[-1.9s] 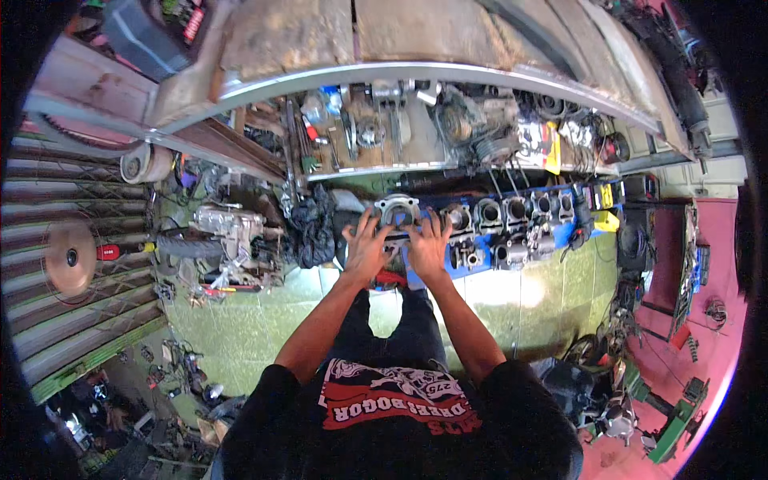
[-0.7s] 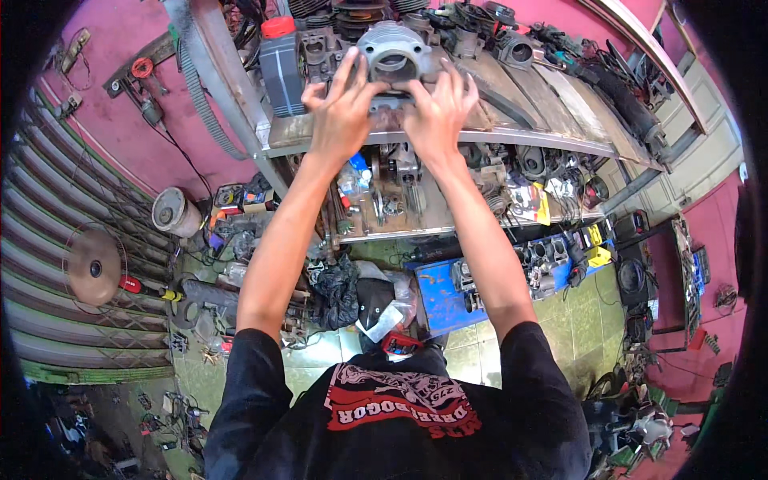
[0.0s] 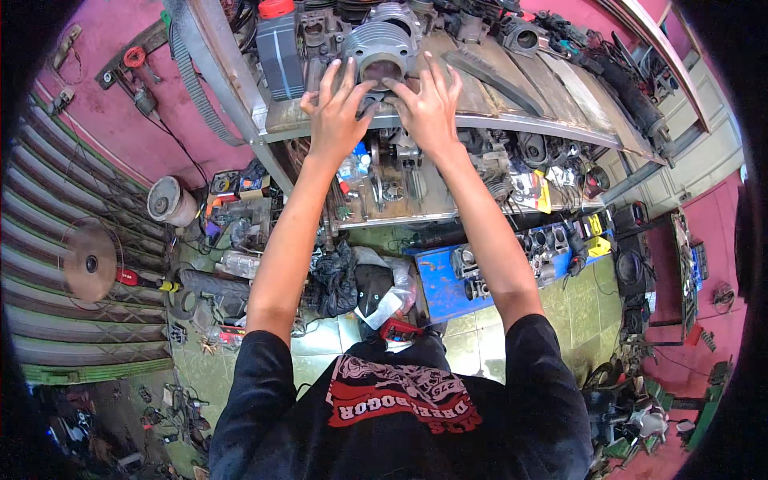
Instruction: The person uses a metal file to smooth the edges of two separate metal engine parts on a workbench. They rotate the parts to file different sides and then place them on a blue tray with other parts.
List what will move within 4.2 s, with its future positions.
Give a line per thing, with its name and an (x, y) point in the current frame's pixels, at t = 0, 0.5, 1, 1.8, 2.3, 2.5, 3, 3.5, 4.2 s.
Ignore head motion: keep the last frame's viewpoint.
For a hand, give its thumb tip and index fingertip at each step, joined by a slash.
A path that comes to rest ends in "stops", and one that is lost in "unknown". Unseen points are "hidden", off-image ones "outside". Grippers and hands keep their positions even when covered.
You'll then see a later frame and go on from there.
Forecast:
finned metal engine cylinder block: (379, 61) (379, 60) (378, 60) (384, 60) (381, 57) (390, 43) (451, 42) (450, 50) (463, 58)
long gray-handled wire brush: (493, 82) (493, 82) (495, 76) (454, 44) (442, 45) (455, 45) (513, 40) (494, 51) (458, 88)
left hand: (373, 103)/(372, 83) (372, 90)/(339, 52) (382, 90)/(339, 41) (387, 54)/(355, 25) (398, 56)/(358, 25) (411, 60)/(375, 16) (472, 67)/(449, 17) (457, 74)/(442, 24) (434, 74)/(425, 32)
right hand: (397, 97)/(388, 80) (487, 73)/(491, 56) (511, 93)/(518, 88) (472, 84)/(483, 66) (457, 93)/(465, 71) (468, 93)/(478, 71) (495, 98)/(516, 77) (471, 113)/(487, 84) (440, 157)/(449, 114)

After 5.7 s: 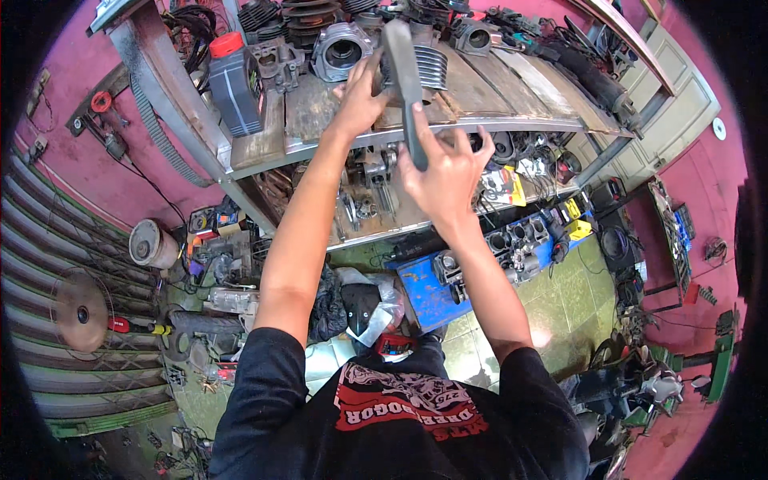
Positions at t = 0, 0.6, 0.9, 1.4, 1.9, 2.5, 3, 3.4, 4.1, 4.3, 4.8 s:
finned metal engine cylinder block: (420, 68) (410, 72) (408, 73) (409, 72) (410, 71) (412, 73) (414, 75) (417, 91) (410, 87) (410, 85) (413, 72)
long gray-handled wire brush: (408, 89) (434, 84) (435, 97) (441, 90) (450, 96) (461, 106) (462, 129) (455, 133) (450, 125) (450, 128) (478, 116)
left hand: (394, 93)/(378, 53) (407, 95)/(380, 49) (410, 94)/(384, 49) (410, 95)/(383, 52) (409, 94)/(383, 50) (410, 94)/(378, 52) (409, 98)/(381, 51) (402, 114)/(406, 67) (408, 116)/(394, 67) (413, 116)/(398, 74) (416, 109)/(403, 73)
right hand: (406, 148)/(414, 105) (425, 136)/(440, 98) (427, 150)/(439, 111) (426, 139)/(444, 101) (433, 145)/(453, 111) (441, 154)/(469, 123) (446, 164)/(469, 139) (435, 167)/(459, 142) (430, 163)/(454, 137) (431, 164)/(455, 139) (451, 155)/(480, 128)

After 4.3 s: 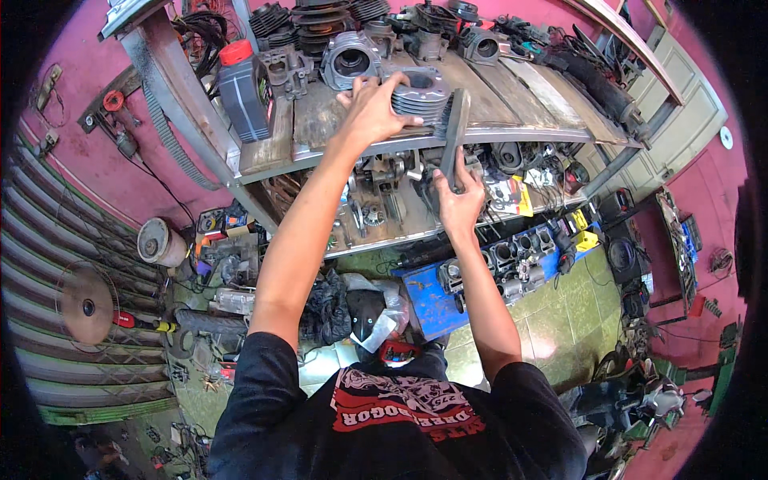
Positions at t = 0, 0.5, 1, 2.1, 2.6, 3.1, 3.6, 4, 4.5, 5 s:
finned metal engine cylinder block: (415, 94) (418, 81) (413, 81) (407, 79) (420, 80) (419, 80) (421, 82) stops
long gray-handled wire brush: (455, 137) (482, 125) (440, 116) (432, 100) (421, 105) (418, 107) (415, 115) (417, 97) (421, 119) (417, 129)
left hand: (418, 124)/(404, 82) (421, 117)/(408, 81) (415, 117)/(405, 80) (415, 114)/(372, 68) (408, 115)/(392, 88) stops
right hand: (435, 173)/(460, 148) (455, 164)/(484, 137) (425, 164)/(445, 128) (420, 147)/(436, 109) (413, 155)/(424, 115) (412, 160)/(422, 119) (409, 164)/(420, 124) (412, 151)/(423, 109) (414, 171)/(423, 131) (408, 179)/(422, 137)

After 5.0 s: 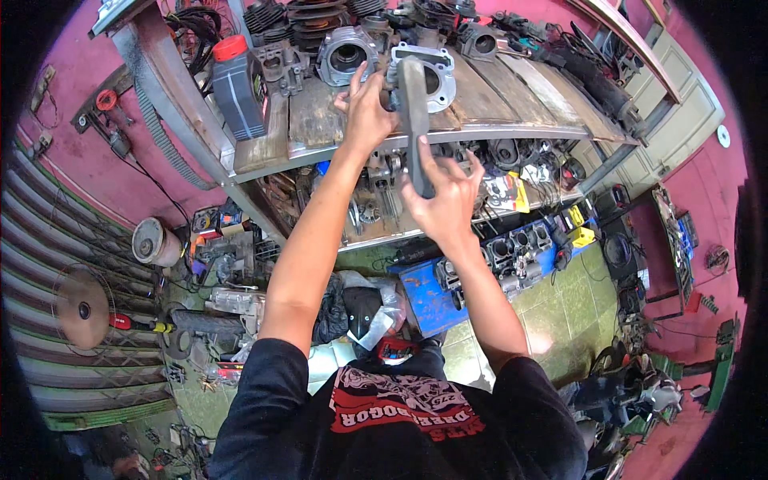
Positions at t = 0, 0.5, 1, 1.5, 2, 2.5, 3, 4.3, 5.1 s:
long gray-handled wire brush: (416, 125) (421, 125) (434, 110) (462, 103) (441, 87) (444, 113) (433, 126) (446, 130) (455, 124)
left hand: (402, 113)/(391, 84) (404, 114)/(390, 69) (409, 114)/(389, 70) (413, 117)/(391, 79) (413, 116)/(397, 87) (412, 116)/(396, 85) (407, 97)/(385, 88) (418, 78)/(397, 58) (402, 97)/(383, 60)
right hand: (407, 176)/(421, 133) (414, 178)/(425, 135) (425, 163)/(439, 122) (445, 150)/(467, 113) (429, 134)/(445, 95) (430, 166)/(446, 127) (424, 181)/(438, 139) (435, 182)/(450, 143) (437, 173)/(457, 138)

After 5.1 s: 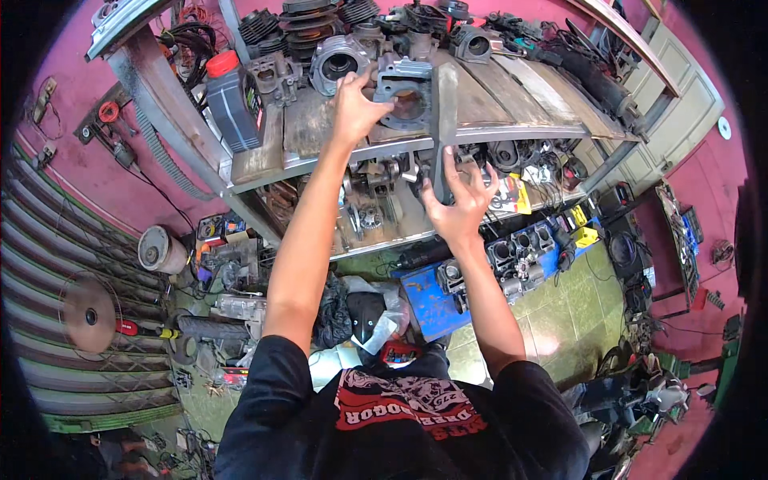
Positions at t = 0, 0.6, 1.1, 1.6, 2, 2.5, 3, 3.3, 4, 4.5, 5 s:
finned metal engine cylinder block: (403, 96) (406, 94) (407, 80) (406, 84) (412, 91) stops
long gray-handled wire brush: (445, 130) (443, 132) (450, 117) (406, 138) (384, 140) (387, 154) (411, 128) (408, 142) (421, 119) (415, 136) (422, 150)
left hand: (395, 105)/(374, 69) (398, 101)/(371, 70) (398, 105)/(375, 70) (389, 118)/(370, 69) (398, 127)/(375, 81) (390, 118)/(375, 79) (392, 120)/(369, 70) (381, 121)/(369, 73) (393, 122)/(374, 72) (387, 121)/(372, 72) (395, 125)/(373, 74)
right hand: (429, 179)/(447, 144) (429, 184)/(446, 147) (435, 173)/(454, 132) (399, 198)/(412, 153) (395, 203)/(393, 157) (397, 217)/(395, 174) (406, 188)/(415, 144) (398, 202)/(408, 158) (415, 180)/(424, 139) (408, 196)/(420, 151) (413, 207)/(425, 165)

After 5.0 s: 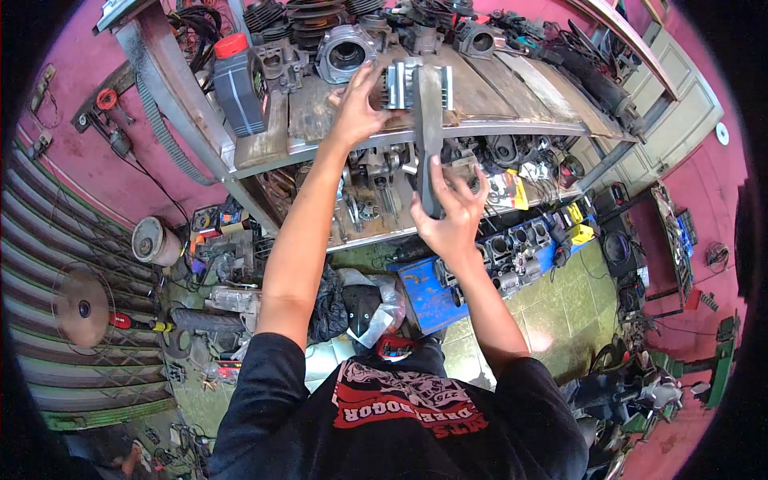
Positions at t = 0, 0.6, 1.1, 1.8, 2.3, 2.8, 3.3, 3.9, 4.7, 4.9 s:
long gray-handled wire brush: (430, 138) (449, 116) (464, 112) (441, 127) (439, 146) (438, 135) (429, 134) (423, 141) (404, 83) (416, 85)
left hand: (400, 115)/(379, 64) (406, 114)/(378, 62) (406, 113)/(381, 59) (402, 113)/(376, 61) (403, 123)/(396, 71) (377, 97)/(399, 71) (367, 99)/(392, 71) (390, 112)/(387, 79) (390, 110)/(387, 88) (393, 110)/(388, 88)
right hand: (419, 195)/(433, 153) (436, 173)/(454, 130) (444, 165)/(468, 127) (427, 187)/(448, 145) (427, 203)/(444, 164) (427, 186)/(443, 150) (421, 186)/(431, 150) (418, 192)/(428, 155) (420, 136)/(411, 92) (425, 138)/(422, 95)

